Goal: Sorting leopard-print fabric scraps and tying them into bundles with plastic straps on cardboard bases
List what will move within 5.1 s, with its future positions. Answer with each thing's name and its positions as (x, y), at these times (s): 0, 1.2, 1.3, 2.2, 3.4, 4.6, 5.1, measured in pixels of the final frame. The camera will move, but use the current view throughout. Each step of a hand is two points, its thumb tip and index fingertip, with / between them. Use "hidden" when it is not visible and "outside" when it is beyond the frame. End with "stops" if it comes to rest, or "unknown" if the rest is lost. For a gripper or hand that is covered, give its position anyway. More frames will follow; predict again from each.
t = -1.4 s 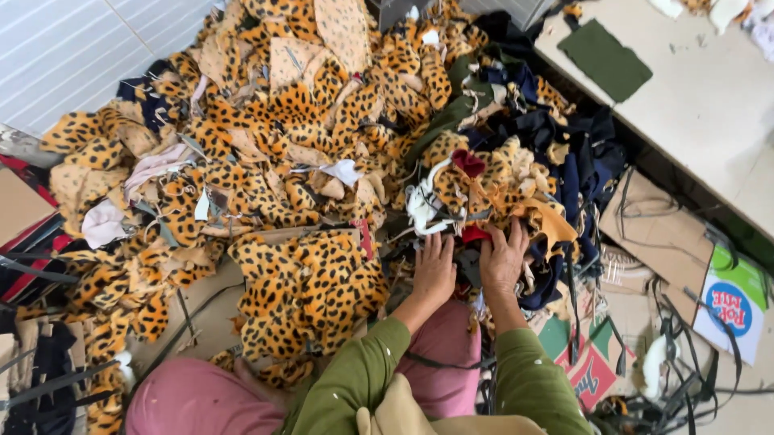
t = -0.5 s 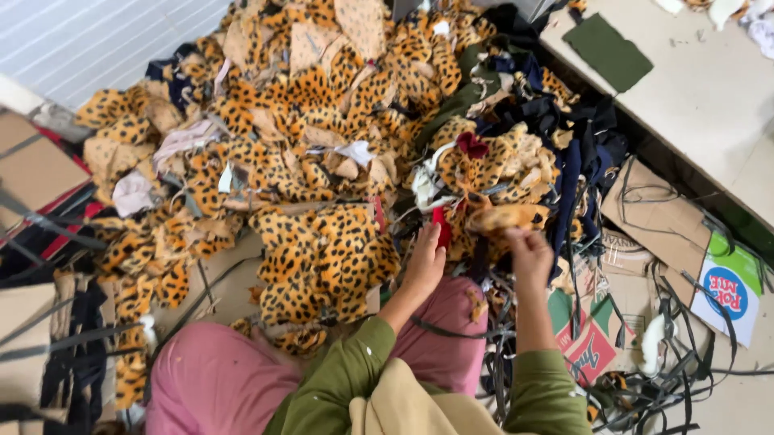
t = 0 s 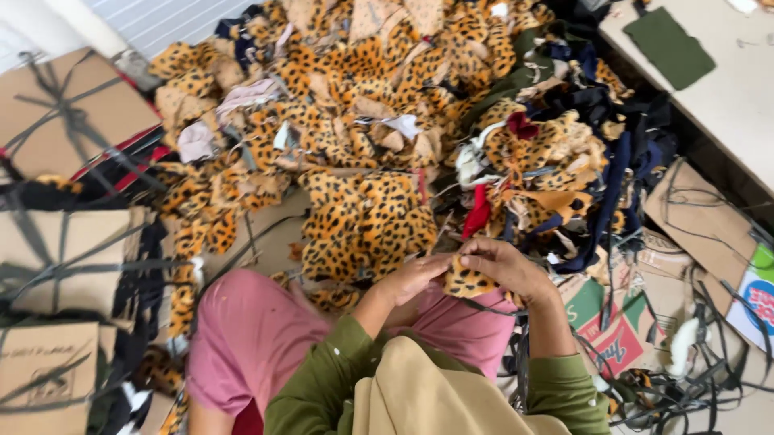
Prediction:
left hand: (450, 264)/(458, 259) (340, 218)/(324, 197) (344, 219)/(327, 198) (347, 239)/(327, 217) (328, 239)/(312, 227) (532, 309)/(543, 286) (546, 303)/(548, 285)
right hand: (457, 262)/(459, 257) (362, 217)/(368, 190) (353, 222)/(359, 196) (415, 219)/(431, 202) (401, 216)/(417, 197) (541, 304)/(550, 304) (542, 342)/(533, 348)

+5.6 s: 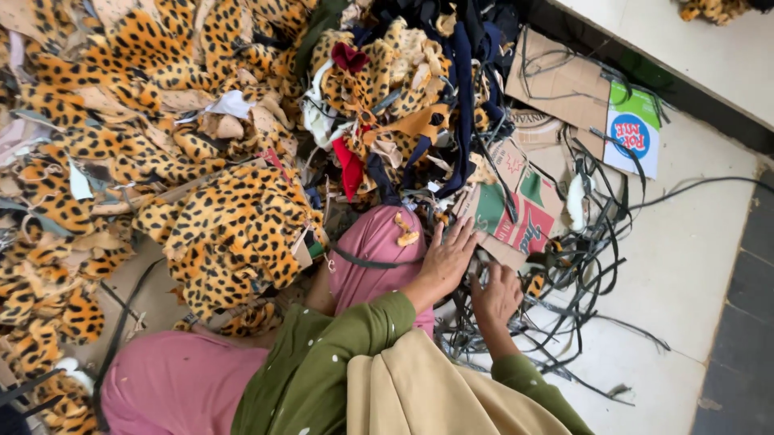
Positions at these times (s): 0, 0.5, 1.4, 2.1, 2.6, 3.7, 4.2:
brown printed cardboard sheet: hidden hidden (512, 310) (490, 267) (415, 326) (222, 256) (198, 255)
left hand: (464, 257)/(477, 235) (459, 241)/(471, 221) (414, 233)/(423, 202) (394, 273)/(401, 241) (359, 273)/(364, 251) (203, 297)/(175, 274) (236, 275)/(197, 241)
right hand: (471, 276)/(488, 266) (475, 243)/(481, 234) (543, 313)/(530, 302) (535, 233)/(526, 212) (415, 267)/(411, 260) (288, 186)/(284, 156) (202, 243)/(203, 211)

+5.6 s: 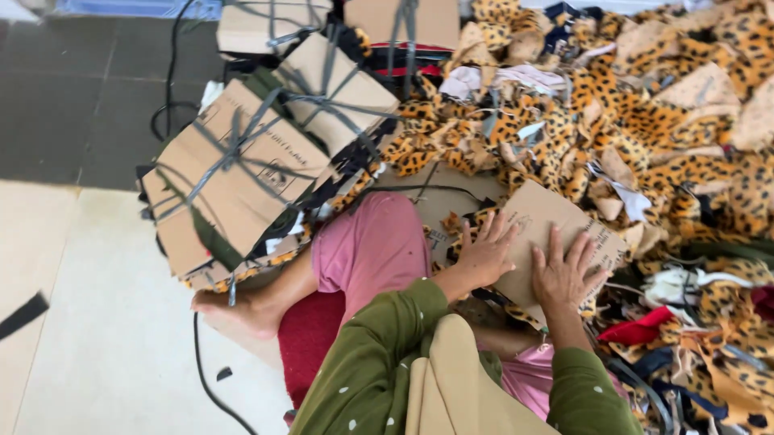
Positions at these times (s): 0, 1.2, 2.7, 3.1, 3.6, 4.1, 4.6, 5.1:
brown printed cardboard sheet: (554, 248) (615, 232) (615, 232) hidden hidden hidden hidden hidden
tied cardboard bundle of green fabric: (248, 160) (243, 169) (564, 248) (561, 250) (564, 257) (564, 253) stops
long dark gray strap: hidden hidden hidden hidden hidden hidden (606, 299) (680, 334)
left hand: (514, 264)/(514, 226) (263, 200)/(233, 179) (535, 259)/(544, 229) (540, 267)/(548, 239) (541, 268)/(545, 234) stops
right hand: (533, 244)/(555, 227) (259, 165)/(256, 147) (574, 245)/(580, 244) (569, 254)/(574, 251) (612, 319)/(630, 312) (700, 350)/(710, 343) (594, 300)/(596, 304) (675, 329)/(701, 335)

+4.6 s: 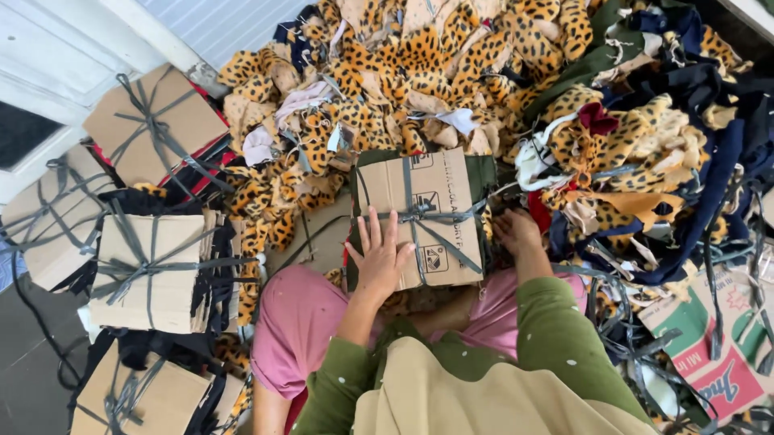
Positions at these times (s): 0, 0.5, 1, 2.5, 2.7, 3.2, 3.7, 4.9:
long dark gray strap: (514, 199) (550, 204) (548, 205) (382, 194) (372, 208) (379, 223) (448, 305) (534, 200)
left hand: (413, 243)/(394, 211) (415, 241)/(397, 209) (416, 241)/(398, 209) (425, 244)/(408, 219) (426, 239)/(416, 225) (412, 216)/(386, 195) (420, 223)/(425, 217) (414, 231)/(417, 227)
right hand: (505, 209)/(514, 208) (544, 204)/(563, 194) (553, 215)/(549, 218) (356, 235)/(377, 232) (362, 243)/(375, 246) (342, 264)/(353, 253) (484, 272)/(488, 229) (640, 237)/(649, 252)

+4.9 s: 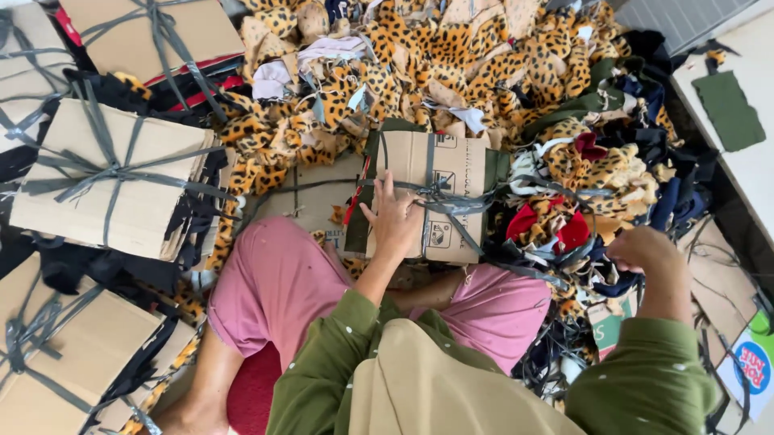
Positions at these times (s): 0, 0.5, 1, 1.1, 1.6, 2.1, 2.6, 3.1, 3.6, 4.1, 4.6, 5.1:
tied cardboard bundle of green fabric: (429, 196) (428, 192) (429, 191) (427, 196) (427, 194) (426, 196) (433, 198) (430, 196) (429, 191) (445, 178) (444, 169) (432, 163)
long dark gray strap: (532, 199) (568, 174) (546, 155) (525, 113) (539, 184) (563, 159) (546, 96) (484, 102) (461, 160) (445, 97) (433, 88) (335, 193)
left hand: (421, 203)/(420, 202) (419, 200)/(420, 200) (418, 203)/(422, 205) (417, 204)/(420, 203) (416, 203)/(418, 202) (416, 204)/(419, 201) (421, 206)/(422, 203) (424, 205)/(430, 207) (428, 200)/(428, 198) (439, 204)/(433, 204) (416, 192)/(407, 192) (422, 182)/(413, 179)
right hand: (605, 249)/(609, 262) (669, 184)/(653, 197) (728, 120)/outside (716, 141)/(749, 107) (581, 204)/(582, 198) (678, 162)/(674, 165) unknown

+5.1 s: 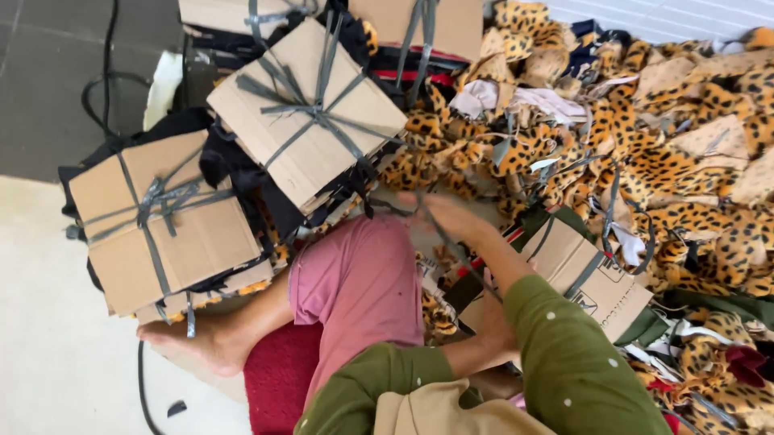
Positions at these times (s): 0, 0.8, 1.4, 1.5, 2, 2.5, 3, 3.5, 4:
tied cardboard bundle of green fabric: (568, 290) (553, 311) (566, 329) stops
long dark gray strap: (453, 248) (558, 274) (555, 304) (556, 305) (548, 315) (558, 315) (559, 310) (553, 296) (560, 301)
left hand: (545, 299)/(535, 285) (543, 316)/(538, 315) (547, 308)/(548, 308) (545, 301)/(545, 302) (547, 298)/(539, 291) (551, 304)/(555, 296) (552, 310)/(554, 291) (554, 304)/(553, 287) (548, 308)/(556, 295)
right hand: (410, 213)/(403, 215) (589, 290)/(586, 284) (586, 312)/(566, 309) (585, 319)/(565, 315) (555, 342)/(552, 331) (573, 322)/(560, 321) (575, 318)/(562, 325) (559, 303)/(551, 307) (570, 286)/(565, 297)

